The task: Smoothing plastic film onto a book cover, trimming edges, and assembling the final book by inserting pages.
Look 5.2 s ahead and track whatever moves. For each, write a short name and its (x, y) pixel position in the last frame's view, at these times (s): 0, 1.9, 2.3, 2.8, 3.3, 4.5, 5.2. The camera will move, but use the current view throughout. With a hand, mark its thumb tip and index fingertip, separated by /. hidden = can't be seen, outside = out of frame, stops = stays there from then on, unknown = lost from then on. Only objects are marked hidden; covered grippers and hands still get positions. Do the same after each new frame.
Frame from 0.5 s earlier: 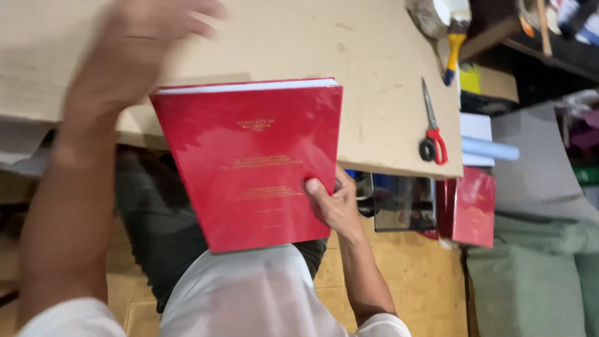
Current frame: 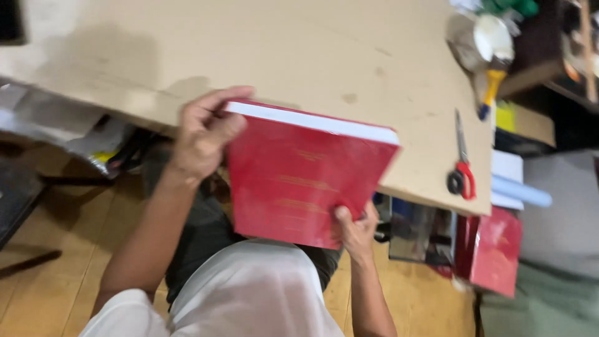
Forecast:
red hardcover book with gold lettering: (304, 180) hidden (319, 95) (327, 97) (346, 95) (357, 110) (349, 112)
right hand: (338, 206)/(345, 199) (405, 141)/(401, 141) (375, 133)/(378, 127) (363, 125)/(376, 114) (379, 143)/(396, 131) (355, 177)/(341, 176) (339, 176)/(328, 172)

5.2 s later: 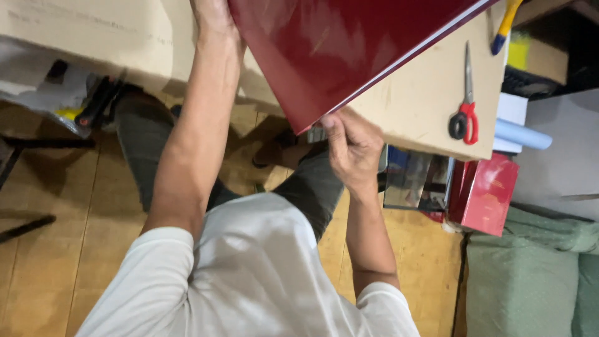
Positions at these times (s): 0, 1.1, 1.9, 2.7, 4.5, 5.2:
red hardcover book with gold lettering: (342, 39) (370, 82) (336, 103) (313, 24) outside outside
left hand: (202, 14)/outside (289, 123)/(270, 82) (273, 5)/outside outside (284, 77)/(287, 46) outside/(92, 30)
right hand: (330, 119)/(317, 114) (461, 101)/(466, 78) (427, 123)/(468, 89) (355, 83)/(346, 85) outside outside

